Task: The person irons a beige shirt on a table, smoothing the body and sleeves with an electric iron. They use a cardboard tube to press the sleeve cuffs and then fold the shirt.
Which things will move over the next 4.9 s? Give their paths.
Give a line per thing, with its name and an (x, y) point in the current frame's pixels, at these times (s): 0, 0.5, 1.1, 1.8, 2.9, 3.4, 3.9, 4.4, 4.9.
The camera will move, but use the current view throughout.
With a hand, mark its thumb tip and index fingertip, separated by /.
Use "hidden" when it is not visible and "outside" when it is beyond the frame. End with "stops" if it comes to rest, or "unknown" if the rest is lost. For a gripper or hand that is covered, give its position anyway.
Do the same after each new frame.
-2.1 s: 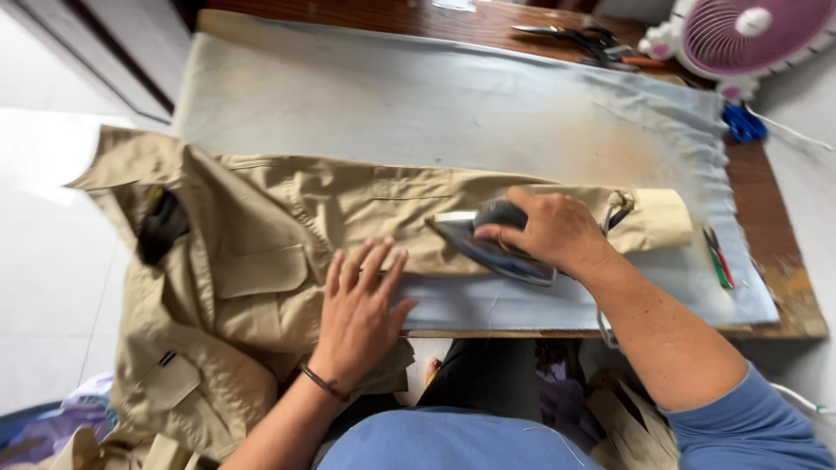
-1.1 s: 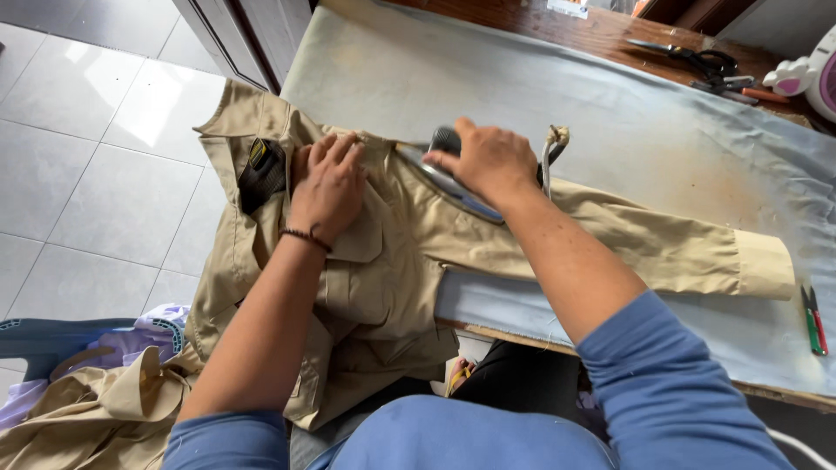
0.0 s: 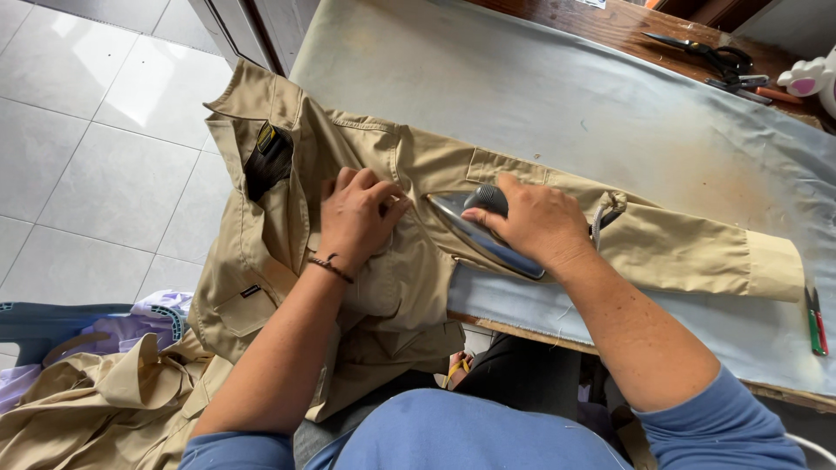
gray electric iron: (494, 230) (541, 249) (482, 175) (629, 258) (689, 253) (648, 203) (698, 152) (727, 147) (727, 147)
beige long-sleeved shirt: (379, 235) (380, 229) (389, 216) (380, 220) (380, 220) (380, 220) (380, 220) (363, 233) (364, 256)
left hand: (405, 206)/(398, 199) (401, 186)/(388, 197) (414, 203)/(418, 185) (508, 222)/(501, 174) (508, 223)/(501, 175) (508, 221)/(500, 174) (197, 172)/(194, 147) (227, 141)/(199, 130) (434, 269)/(432, 269)
right hand: (467, 211)/(506, 204) (519, 230)/(558, 218) (460, 147)/(493, 141) (620, 248)/(667, 241) (698, 215)/(738, 237) (639, 168)/(676, 179) (679, 129)/(724, 109) (466, 140)/(472, 115) (371, 233)/(388, 197)

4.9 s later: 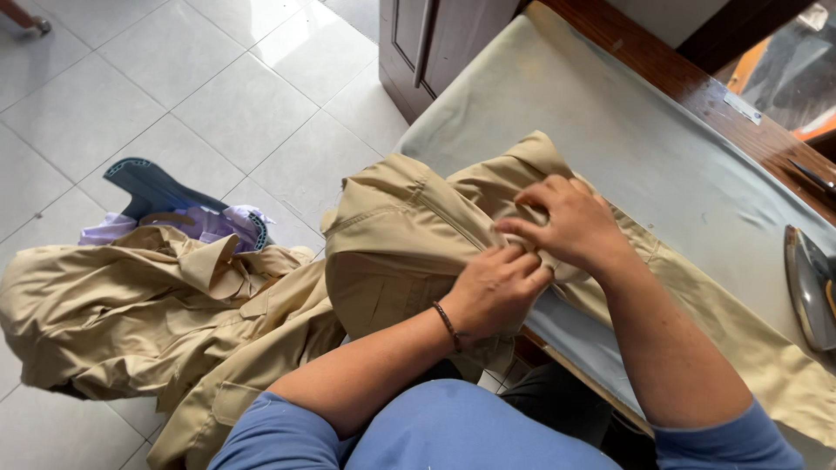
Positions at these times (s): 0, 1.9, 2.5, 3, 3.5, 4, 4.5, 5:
beige long-sleeved shirt: (457, 248) outside outside (778, 428) (763, 406) (766, 392) (766, 389) (787, 406)
left hand: (540, 277)/(538, 277) (634, 439)/(668, 405) (581, 382)/(598, 358) (490, 178)/(480, 167) (465, 225)/(457, 202) (456, 225)/(456, 217) (453, 216)/(444, 217) (452, 239)/(446, 209)

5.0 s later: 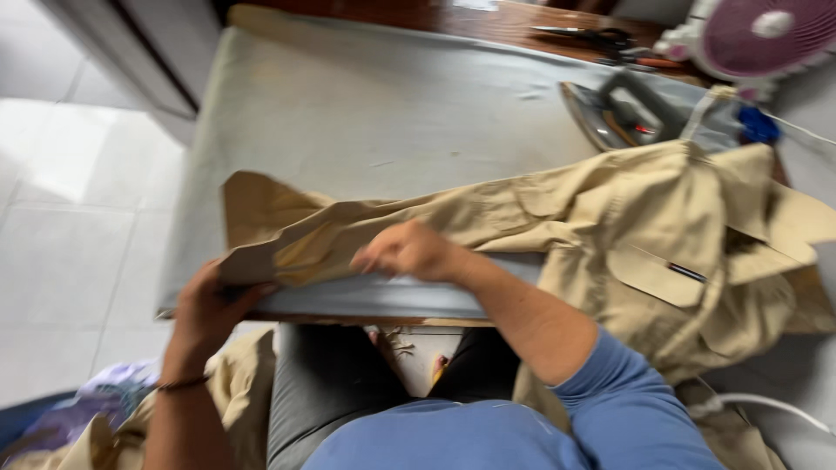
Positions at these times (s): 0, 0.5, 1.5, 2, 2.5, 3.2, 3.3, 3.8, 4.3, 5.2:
beige long-sleeved shirt: (614, 235) (617, 240) (588, 233) (531, 244) (522, 262) (512, 270) (514, 269) (517, 270) (534, 267) (543, 262)
left hand: (273, 287)/(250, 263) (173, 212)/(169, 228) (242, 274)/(206, 228) (238, 321)/(201, 284) (253, 336)/(272, 325) (254, 345)/(247, 316) (248, 346)/(249, 318) (226, 354)/(243, 324) (264, 354)/(257, 357) (283, 380)/(224, 337)
right hand: (379, 253)/(376, 259) (603, 153)/(597, 147) (448, 216)/(442, 189) (309, 356)/(301, 353) (329, 379)/(316, 372) (282, 349)/(276, 342) (284, 343)/(277, 333) (276, 336)/(276, 326) (272, 337)/(270, 325) (272, 353)/(261, 342)

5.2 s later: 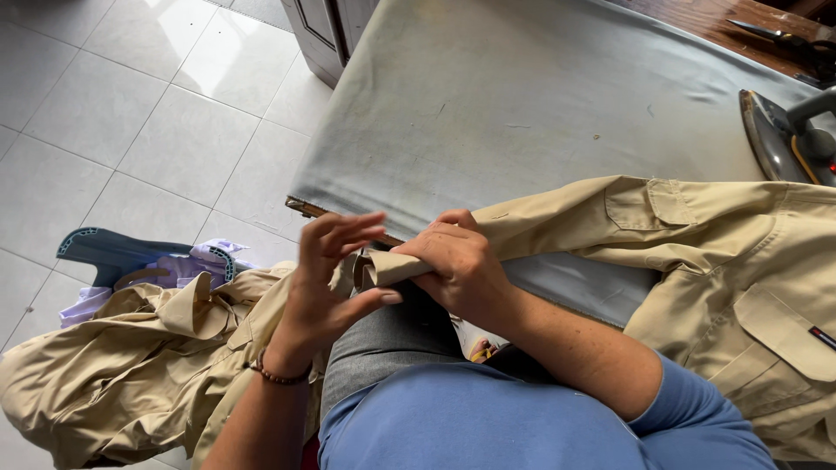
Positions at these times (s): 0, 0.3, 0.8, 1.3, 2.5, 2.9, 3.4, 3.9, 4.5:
beige long-sleeved shirt: (718, 268) (738, 268) (738, 261) (734, 275) (748, 277) (732, 271) (745, 254) (714, 251) (695, 249)
left hand: (398, 294)/(362, 237) (350, 209)/(352, 207) (348, 124)/(339, 141) (339, 144)/(338, 139) (315, 123)/(311, 124) (347, 111)/(334, 127) (345, 111)/(332, 116) (345, 116)/(329, 114) (357, 115)/(365, 99)
right hand: (394, 267)/(391, 253) (422, 236)/(442, 185) (721, 196)/(733, 174) (726, 197)/(732, 181) (770, 200)/(766, 197) (762, 179)/(775, 175) (713, 251)/(678, 247) (642, 194)/(667, 158) (395, 289)/(372, 278)

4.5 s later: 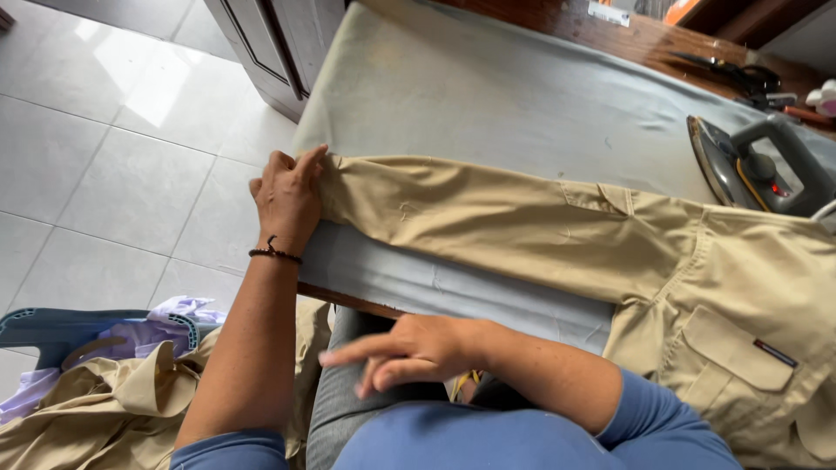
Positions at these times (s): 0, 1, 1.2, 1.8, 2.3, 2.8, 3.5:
gray electric iron: (755, 167) (755, 167) (755, 167) (754, 162) (778, 75) (553, 102) (466, 214)
beige long-sleeved shirt: (666, 281) (672, 290) (678, 290) (679, 290) (678, 285) (657, 285) (695, 301)
right hand: (373, 375)/(349, 359) (523, 257)/(514, 269) (539, 223)/(558, 178) (786, 156)/(816, 127) (802, 68)/outside (544, 117)/(602, 84) (443, 219)/(473, 183)

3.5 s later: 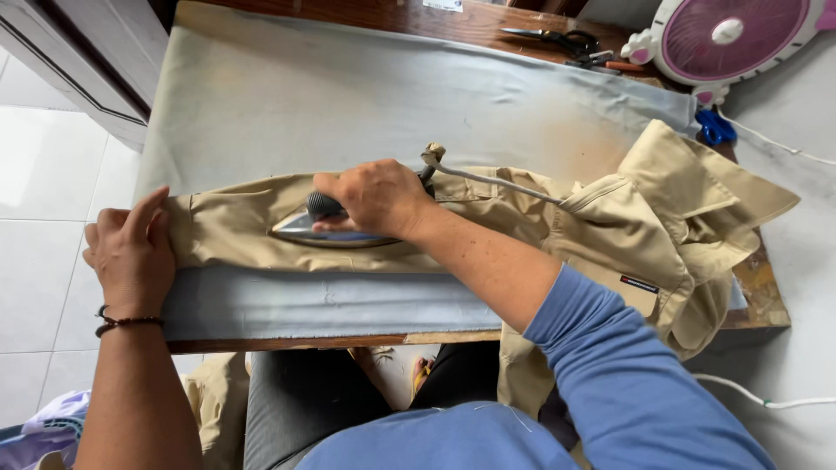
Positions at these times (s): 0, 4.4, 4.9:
gray electric iron: (342, 219) (690, 186) (690, 186)
beige long-sleeved shirt: (568, 248) hidden (524, 361)
right hand: (314, 230)/(335, 188) (684, 226)/(691, 213) (564, 430)/(560, 417)

